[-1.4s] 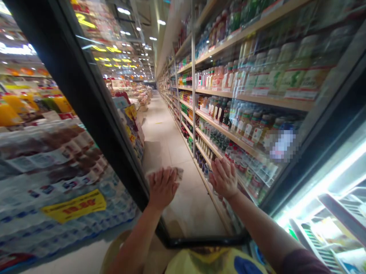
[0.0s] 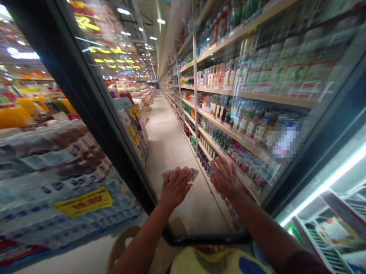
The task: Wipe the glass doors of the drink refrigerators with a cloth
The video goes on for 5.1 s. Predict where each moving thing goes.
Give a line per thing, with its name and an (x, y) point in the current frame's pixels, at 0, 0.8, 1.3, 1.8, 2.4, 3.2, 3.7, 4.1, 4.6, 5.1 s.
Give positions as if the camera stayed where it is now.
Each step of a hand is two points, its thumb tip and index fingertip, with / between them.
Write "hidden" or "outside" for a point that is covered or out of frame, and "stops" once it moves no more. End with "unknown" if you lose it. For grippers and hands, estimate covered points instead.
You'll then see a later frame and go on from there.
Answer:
crumpled off-white cleaning cloth: (181, 175) (149, 143) (144, 139) (141, 136) (165, 151) (155, 148) (155, 150) (176, 170) (179, 165) (183, 169)
left hand: (189, 180)/(191, 169) (168, 156)/(158, 139) (165, 153)/(155, 136) (160, 148)/(149, 131) (178, 162)/(177, 148) (171, 161)/(166, 146) (172, 163)/(169, 150) (182, 176)/(185, 166) (187, 173)/(190, 160) (190, 176)/(194, 166)

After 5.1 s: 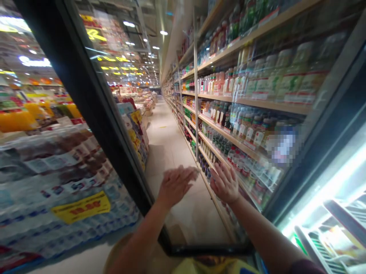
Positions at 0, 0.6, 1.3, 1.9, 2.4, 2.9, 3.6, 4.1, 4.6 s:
crumpled off-white cleaning cloth: (182, 174) (165, 160) (214, 173) (220, 175) (230, 168) (241, 173) (260, 170) (226, 165) (211, 169)
left hand: (189, 181)/(194, 171) (176, 171)/(177, 158) (215, 200)/(217, 180) (170, 174)/(165, 163) (171, 172)/(166, 159) (174, 167)/(166, 155) (175, 166)/(166, 153) (174, 168)/(167, 155) (173, 170)/(167, 157)
right hand: (212, 178)/(210, 169) (213, 179)/(210, 171) (211, 185)/(205, 182) (217, 178)/(211, 171) (227, 172)/(223, 165) (237, 178)/(233, 172) (245, 175)/(248, 167) (220, 173)/(215, 166) (208, 175)/(201, 167)

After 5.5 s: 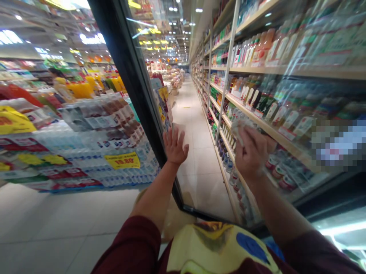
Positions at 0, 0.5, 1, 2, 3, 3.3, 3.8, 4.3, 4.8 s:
crumpled off-white cleaning cloth: (248, 132) (231, 142) (223, 146) (215, 156) (208, 159) (244, 124) (233, 134) (233, 139) (229, 144)
right hand: (236, 144)/(233, 134) (225, 149)/(220, 139) (222, 152)/(215, 142) (223, 160)/(214, 152) (214, 162)/(203, 155) (232, 138)/(231, 123) (228, 148)/(223, 135) (227, 152)/(222, 140) (226, 154)/(219, 143)

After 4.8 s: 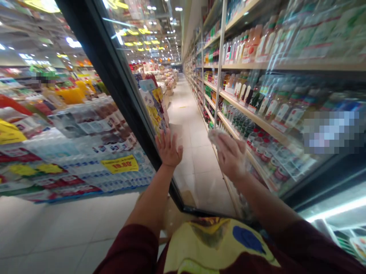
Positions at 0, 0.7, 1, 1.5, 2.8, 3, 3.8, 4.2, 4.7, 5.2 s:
crumpled off-white cleaning cloth: (222, 139) (211, 147) (215, 145) (210, 144) (193, 158) (205, 156) (190, 148) (181, 128) (160, 101) (165, 89)
left hand: (181, 146)/(176, 133) (180, 145)/(175, 132) (181, 145)/(175, 132) (181, 145)/(175, 132) (188, 166)/(182, 152) (203, 170)/(209, 160) (190, 154)/(198, 145) (190, 149)/(189, 134) (180, 130)/(176, 111) (188, 121)/(182, 98)
right hand: (220, 150)/(212, 139) (216, 155)/(205, 147) (217, 154)/(209, 145) (214, 154)/(205, 146) (196, 166)/(188, 159) (210, 164)/(205, 156) (226, 162)/(226, 153) (225, 160)/(225, 150) (223, 159)/(223, 149) (222, 158)/(221, 149)

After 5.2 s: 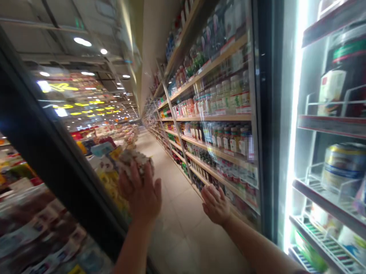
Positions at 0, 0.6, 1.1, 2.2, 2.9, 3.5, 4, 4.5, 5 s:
crumpled off-white cleaning cloth: (136, 165) (179, 174) (179, 188) (179, 206) (136, 183) (170, 193) (144, 220) (132, 192) (162, 180)
left hand: (161, 182)/(152, 168) (188, 184)/(186, 169) (186, 198)/(183, 184) (186, 216)/(187, 202) (164, 198)/(154, 183) (185, 208)/(179, 193) (163, 228)/(155, 216) (157, 203)/(145, 191) (175, 196)/(171, 182)

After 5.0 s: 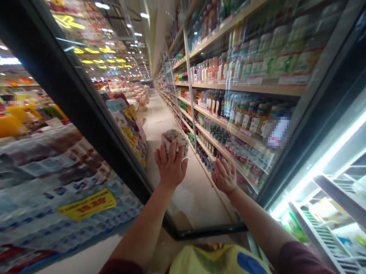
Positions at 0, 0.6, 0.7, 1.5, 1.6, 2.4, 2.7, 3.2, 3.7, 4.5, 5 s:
crumpled off-white cleaning cloth: (174, 143) (203, 159) (204, 165) (262, 135) (247, 147) (269, 131) (198, 145) (200, 140) (198, 150) (245, 146) (247, 158)
left hand: (186, 160)/(183, 147) (190, 186)/(182, 175) (183, 179)/(180, 170) (185, 175)/(178, 166) (185, 175)/(179, 166) (185, 174)/(179, 165) (185, 173)/(178, 164) (184, 174)/(179, 164) (182, 144)/(172, 125) (183, 133)/(173, 112) (183, 131)/(171, 110)
right hand: (212, 171)/(212, 162) (196, 173)/(195, 162) (196, 178)/(194, 170) (243, 144)/(254, 129) (231, 152)/(242, 139) (256, 136)/(274, 118) (196, 158)/(187, 145) (196, 155)/(195, 142) (194, 165)/(186, 153) (233, 152)/(246, 137) (236, 162)/(244, 149)

